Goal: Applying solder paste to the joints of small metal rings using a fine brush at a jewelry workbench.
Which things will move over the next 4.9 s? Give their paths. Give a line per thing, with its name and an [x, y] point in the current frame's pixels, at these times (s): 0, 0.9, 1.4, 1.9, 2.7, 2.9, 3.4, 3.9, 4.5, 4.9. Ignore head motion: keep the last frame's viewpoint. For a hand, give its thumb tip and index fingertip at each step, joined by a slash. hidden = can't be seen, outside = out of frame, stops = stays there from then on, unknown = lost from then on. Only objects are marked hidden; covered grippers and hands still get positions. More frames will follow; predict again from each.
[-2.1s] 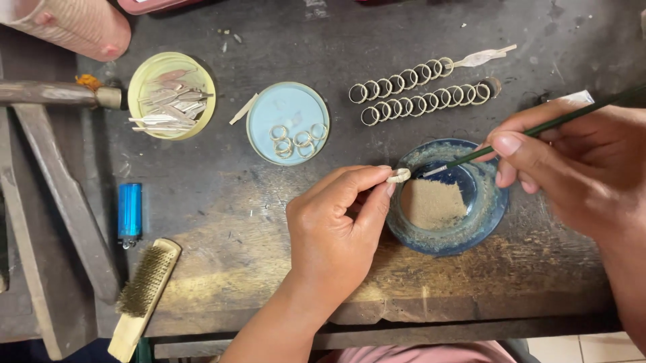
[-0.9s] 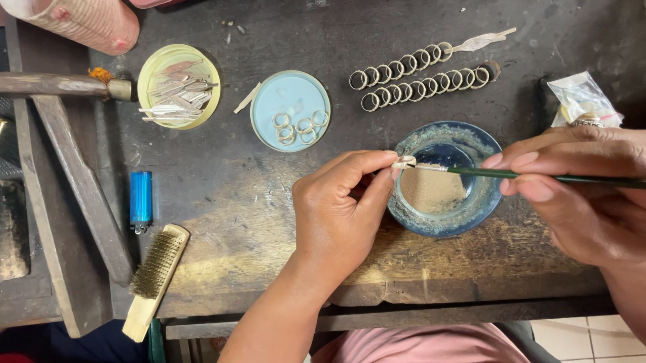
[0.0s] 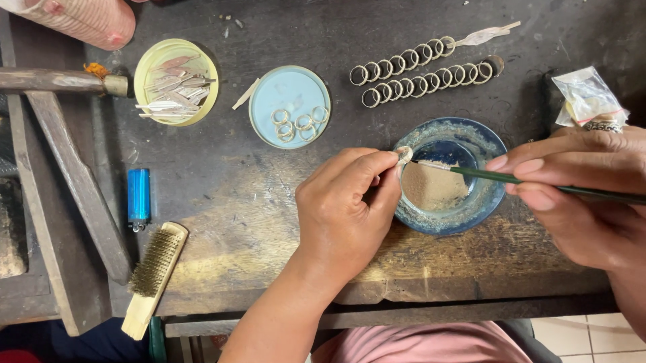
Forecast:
green-handled fine paintbrush: [530, 184] [527, 187] [549, 159] [546, 149] [536, 104] [536, 106] [539, 107] [548, 168] [542, 173] [538, 175]
right hand: [526, 184]/[523, 170] [519, 191]/[512, 172] [512, 166]/[508, 172] [477, 158]/[480, 165] [497, 109]/[492, 123] [497, 112]/[490, 122] [504, 114]/[495, 124] [537, 169]/[520, 153] [521, 174]/[514, 156] [517, 175]/[510, 158]

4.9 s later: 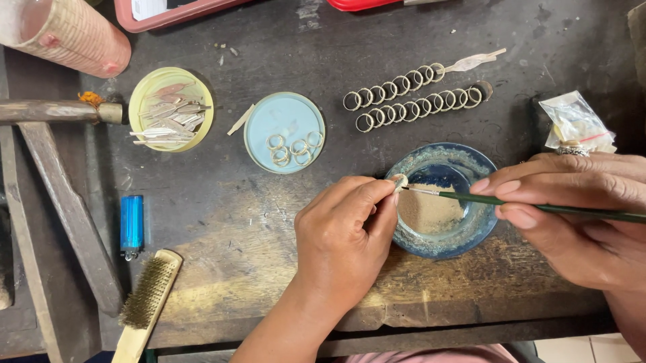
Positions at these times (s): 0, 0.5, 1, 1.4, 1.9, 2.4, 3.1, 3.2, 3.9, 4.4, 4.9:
green-handled fine paintbrush: [527, 205] [529, 207] [530, 135] [526, 139] [519, 215] [512, 219] [512, 218] [513, 219] [553, 189] outside [628, 168]
small silver ring: [399, 183] [399, 183] [405, 190] [404, 190] [398, 190] [399, 191] [400, 193] [400, 193] [402, 194] [410, 197] [408, 235]
left hand: [391, 190]/[395, 186] [393, 191]/[396, 185] [399, 197]/[401, 196] [400, 196]/[399, 195] [402, 197]/[399, 205] [402, 199]/[399, 206] [400, 199]/[400, 202] [400, 199]/[400, 202] [401, 201]/[400, 203] [409, 206]/[407, 219] [403, 240]/[404, 247]
right hand: [507, 204]/[499, 187] [518, 209]/[503, 191] [492, 141]/[487, 150] [493, 143]/[488, 148] [509, 216]/[502, 196] [492, 213]/[482, 199] [496, 219]/[488, 201] [498, 219]/[487, 202] [526, 185]/[520, 176] [540, 191]/[533, 187] [545, 180]/[537, 178]

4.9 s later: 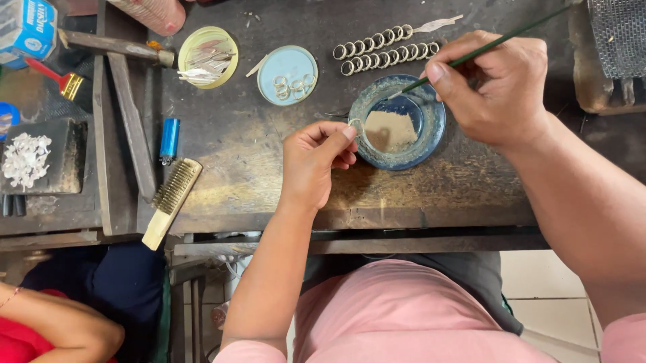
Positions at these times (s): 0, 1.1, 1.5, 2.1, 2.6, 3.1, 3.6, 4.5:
green-handled fine paintbrush: [480, 51] [457, 57] [441, 83] [459, 69] [508, 124] [432, 44] [426, 57] [418, 100]
small silver ring: [355, 127] [349, 137] [353, 142] [354, 139] [354, 128] [357, 127] stops
left hand: [351, 130]/[353, 137] [343, 142]/[346, 144] [346, 145]/[348, 148] [348, 143]/[350, 148] [347, 129]/[351, 137] [351, 127]/[353, 135] stops
right hand: [430, 62]/[432, 69] [423, 63]/[425, 75] [415, 89]/[419, 99] [430, 82]/[433, 82] [513, 134]/[512, 134] [406, 50]/[408, 62] [408, 61]/[407, 67] [416, 102]/[410, 95]

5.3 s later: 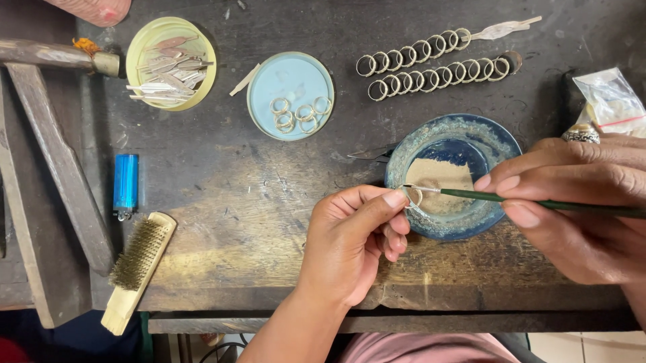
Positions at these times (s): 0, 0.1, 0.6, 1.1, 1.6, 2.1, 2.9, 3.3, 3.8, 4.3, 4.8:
green-handled fine paintbrush: [527, 201] [527, 200] [530, 194] [538, 101] [535, 107] [528, 193] [524, 198] [526, 197] [600, 147] [620, 135] [643, 129]
small silver ring: [411, 197] [411, 196] [411, 195] [400, 201] [397, 200] [394, 197] [393, 197] [394, 196] [412, 214] [409, 224] [408, 224]
left hand: [399, 196]/[402, 212] [399, 195]/[403, 211] [399, 196]/[404, 208] [402, 200]/[416, 206] [400, 200]/[415, 204] [396, 200]/[414, 205] [396, 199]/[412, 209] [395, 199]/[412, 209] [409, 215]/[414, 221] [409, 223]/[406, 234] [405, 229]/[402, 226]
right hand: [515, 201]/[505, 187] [519, 200]/[509, 183] [534, 196]/[515, 193] [500, 98]/[498, 110] [506, 105]/[498, 114] [515, 198]/[503, 178] [499, 196]/[490, 185] [522, 196]/[506, 184] [536, 138]/[538, 140] [540, 139]/[535, 151] [589, 129]/[561, 136]

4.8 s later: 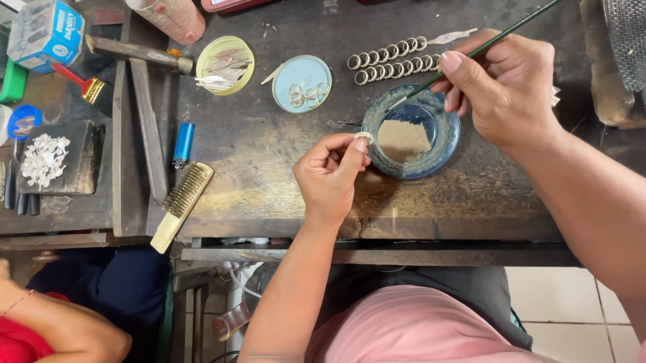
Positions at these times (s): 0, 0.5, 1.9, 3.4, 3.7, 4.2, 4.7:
green-handled fine paintbrush: [474, 53] [502, 43] [471, 64] [470, 56] stops
small silver ring: [363, 139] [395, 42] [422, 84] [401, 77] stops
left hand: [361, 142]/[360, 142] [391, 58]/[389, 60] [395, 82]/[399, 75] [394, 83]/[398, 72] [393, 84]/[396, 71] stops
right hand: [443, 53]/[441, 67] [453, 42]/[444, 34] [423, 78]/[422, 60] [435, 57]/[433, 44] stops

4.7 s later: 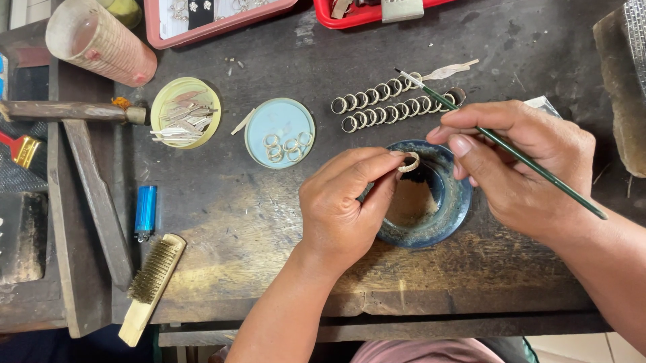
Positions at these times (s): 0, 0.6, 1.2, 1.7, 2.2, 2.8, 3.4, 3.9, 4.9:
green-handled fine paintbrush: [500, 142] [498, 143] [519, 147] [481, 135] [464, 145] [571, 158] [577, 251] [557, 255] [497, 258]
small silver ring: [409, 162] [409, 164] [398, 158] [365, 140] [363, 140] [358, 141] [358, 138] [376, 192] [374, 182]
left hand: [392, 164]/[403, 158] [393, 164]/[403, 158] [384, 159]/[389, 152] [360, 148]/[358, 138] [358, 147]/[356, 140] [352, 149]/[355, 140] [352, 150]/[353, 139] [371, 201]/[372, 190] [369, 180]/[369, 170]
right hand: [453, 135]/[449, 122] [453, 135]/[447, 123] [465, 125]/[451, 116] [457, 140]/[460, 146] [436, 173]/[443, 169] [527, 169]/[522, 184] [541, 239]/[539, 250] [551, 277]/[550, 264] [524, 257]/[515, 274]

